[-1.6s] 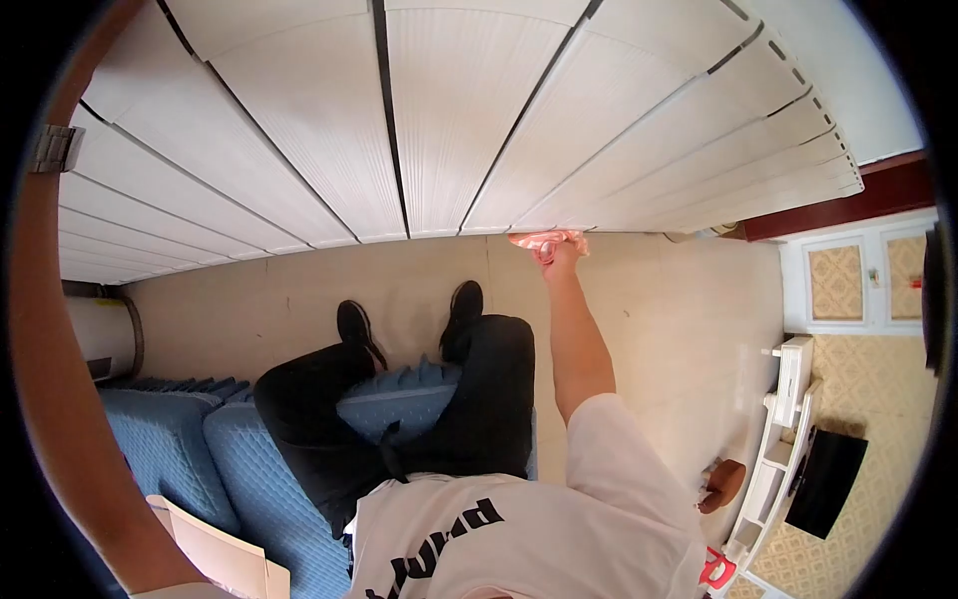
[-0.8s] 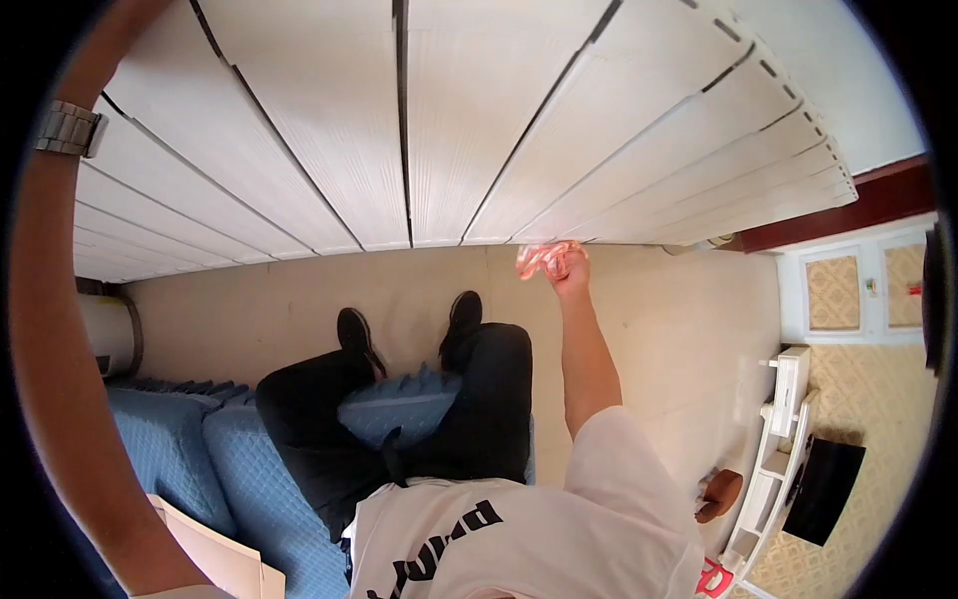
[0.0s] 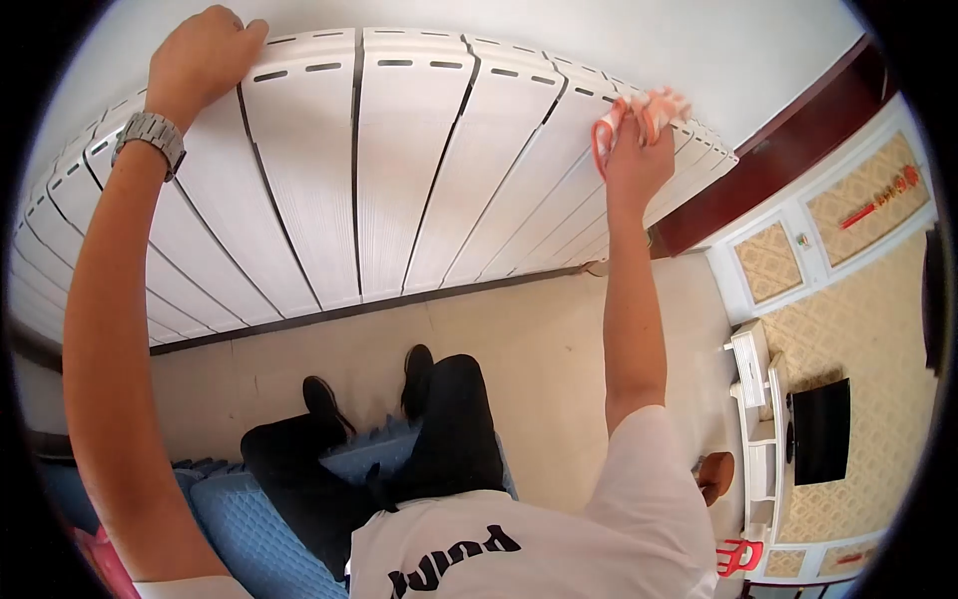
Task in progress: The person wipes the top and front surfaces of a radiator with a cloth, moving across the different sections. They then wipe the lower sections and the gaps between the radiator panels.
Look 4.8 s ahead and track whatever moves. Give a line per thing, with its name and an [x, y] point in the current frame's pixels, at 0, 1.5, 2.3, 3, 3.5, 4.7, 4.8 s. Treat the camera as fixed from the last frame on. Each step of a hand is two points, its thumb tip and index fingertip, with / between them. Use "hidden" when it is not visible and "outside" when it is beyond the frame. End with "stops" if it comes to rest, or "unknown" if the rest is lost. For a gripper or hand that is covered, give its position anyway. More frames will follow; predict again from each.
orange and white cloth: [636, 120] [629, 169] [662, 93] [681, 112] [680, 124] [638, 173] [605, 201]
right hand: [633, 115]/[637, 112] [629, 172]/[634, 157] [667, 96]/[662, 100] [682, 107]/[680, 109] [683, 116]/[686, 123] [628, 173]/[631, 167] [602, 195]/[606, 187]

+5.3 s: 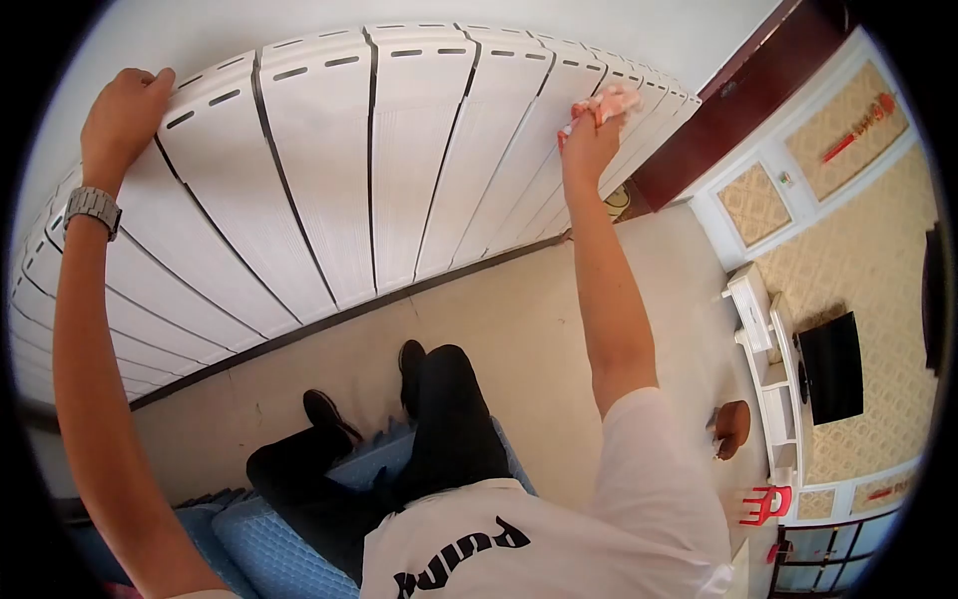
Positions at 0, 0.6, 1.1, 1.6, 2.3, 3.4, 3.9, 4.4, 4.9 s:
orange and white cloth: [605, 106] [524, 225] [493, 262] [479, 277] [521, 232] [619, 141] [633, 52] [636, 62] [643, 76]
left hand: [160, 73]/[145, 91] [137, 89]/[118, 91] [164, 83]/[137, 128] [163, 86]/[142, 125] [151, 81]/[131, 97] [151, 83]/[132, 98] [154, 80]/[134, 94] [156, 80]/[138, 96] [159, 79]/[141, 94]
right hand: [585, 112]/[592, 101] [514, 216]/[517, 213] [509, 248]/[503, 249] [502, 258]/[491, 249] [545, 203]/[544, 207] [606, 135]/[606, 131] [636, 54]/[639, 67] [638, 61]/[639, 74] [641, 67]/[648, 89]

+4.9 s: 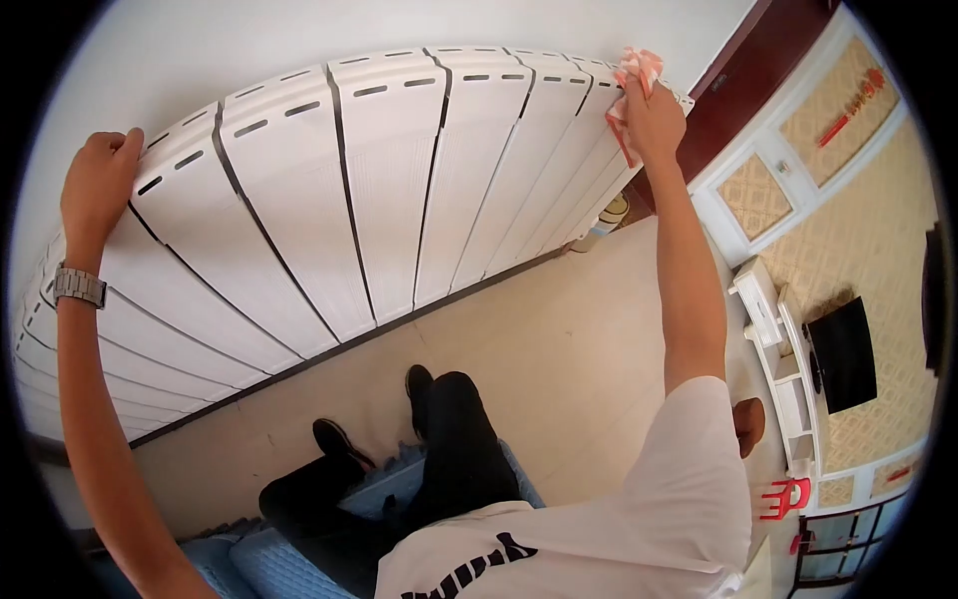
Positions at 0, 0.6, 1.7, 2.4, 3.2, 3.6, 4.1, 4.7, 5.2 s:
orange and white cloth: [635, 81] [647, 116] [525, 270] [514, 277] [677, 106] [689, 105] [658, 91] [702, 96] [677, 119]
left hand: [130, 130]/[117, 144] [124, 130]/[109, 138] [124, 143]/[106, 186] [74, 175]/[70, 185] [111, 142]/[98, 160] [108, 146]/[98, 162] [112, 147]/[98, 161] [82, 183]/[69, 177] [80, 187]/[68, 176]
right hand: [632, 72]/[641, 94] [633, 110]/[625, 108] [547, 258]/[540, 256] [540, 259]/[535, 253] [656, 93]/[654, 101] [640, 67]/[646, 71] [658, 84]/[661, 94] [702, 85]/[709, 92] [667, 81]/[669, 88]

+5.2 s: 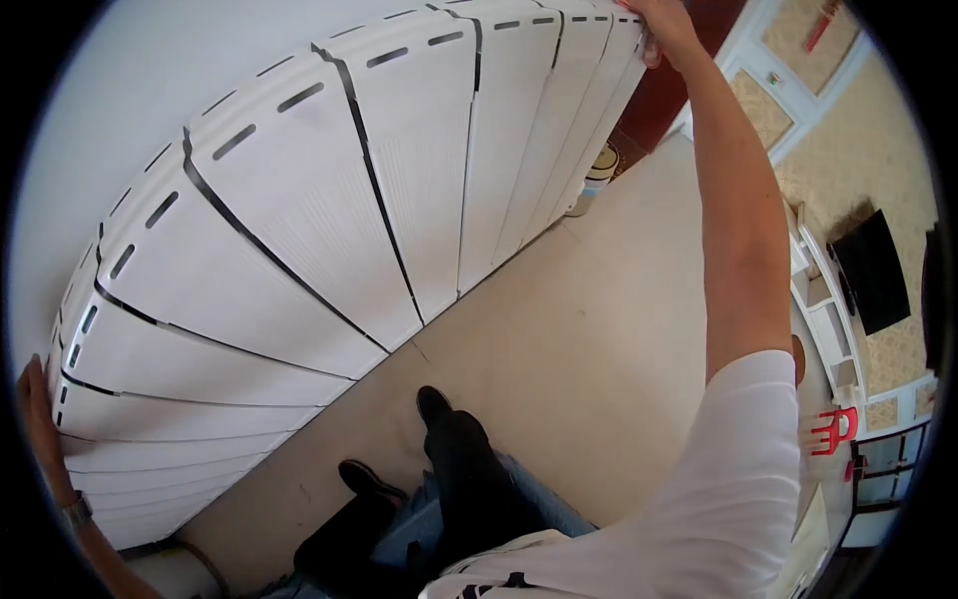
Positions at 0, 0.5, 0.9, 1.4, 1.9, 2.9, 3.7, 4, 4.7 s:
orange and white cloth: [650, 45] [665, 72] [607, 169] [575, 215] [512, 264] [623, 136] [576, 202] [542, 236] [565, 191]
right hand: outside/[628, 8] [643, 63]/[637, 59] [597, 158]/[595, 155] [574, 200]/[562, 206] [541, 237]/[526, 245] [614, 111]/[607, 118] [572, 190]/[560, 196] [555, 214]/[545, 218] [572, 165]/[567, 174]

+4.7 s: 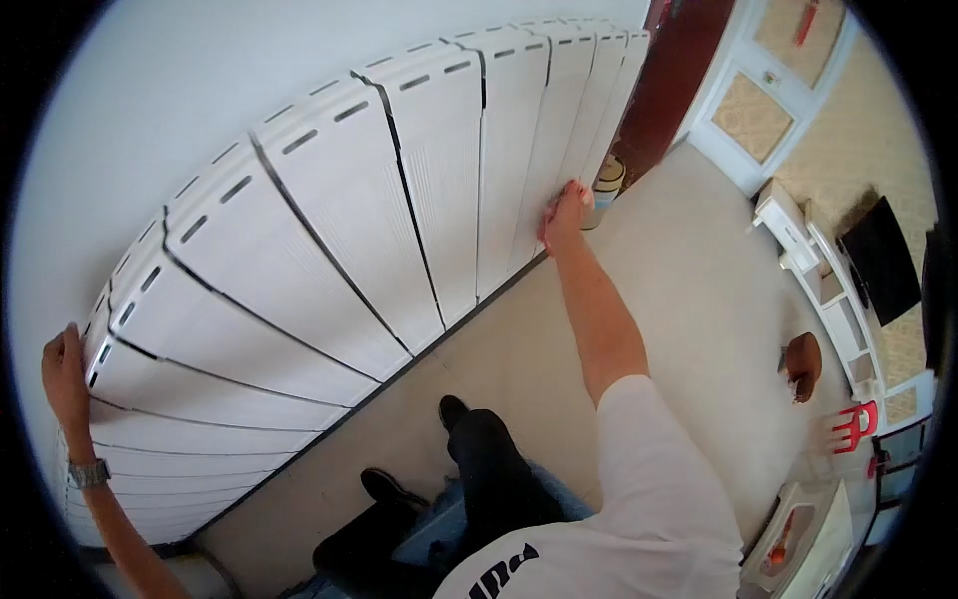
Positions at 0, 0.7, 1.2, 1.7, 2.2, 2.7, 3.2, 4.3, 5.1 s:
orange and white cloth: [570, 202] [621, 58] [564, 219] [493, 300] [571, 133] [538, 21] [519, 17] [499, 291] [471, 322]
right hand: [575, 178]/[571, 186] [591, 59]/[593, 56] [553, 207]/[545, 209] [512, 268]/[508, 278] [568, 108]/[563, 117] [515, 21]/[534, 18] [513, 23]/[539, 26] [500, 272]/[491, 276] [490, 292]/[479, 312]

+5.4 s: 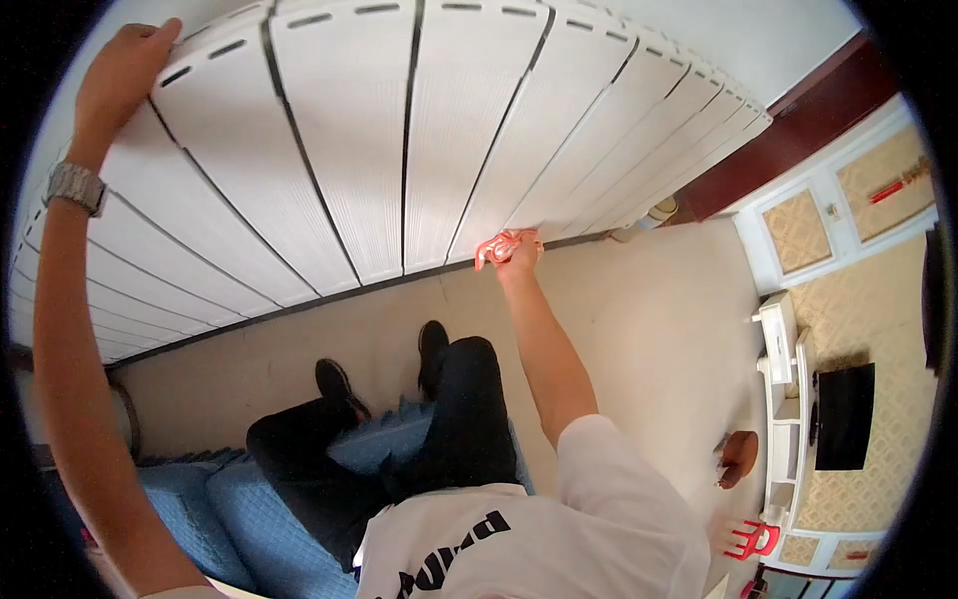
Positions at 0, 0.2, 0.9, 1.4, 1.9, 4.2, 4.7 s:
orange and white cloth: [501, 247] [532, 211] outside [665, 47] outside [433, 277] [421, 282]
left hand: [150, 43]/[163, 21] [166, 37]/[167, 29] [176, 19]/[160, 42] [173, 19]/[160, 44] [172, 17]/[160, 38] [126, 30]/[112, 45] [284, 444]/[278, 448]
right hand: [528, 222]/[519, 229] [553, 184]/[548, 188] outside/[638, 29] [621, 50]/[644, 27] outside/[588, 1] [447, 255]/[434, 253] [428, 269]/[430, 257]

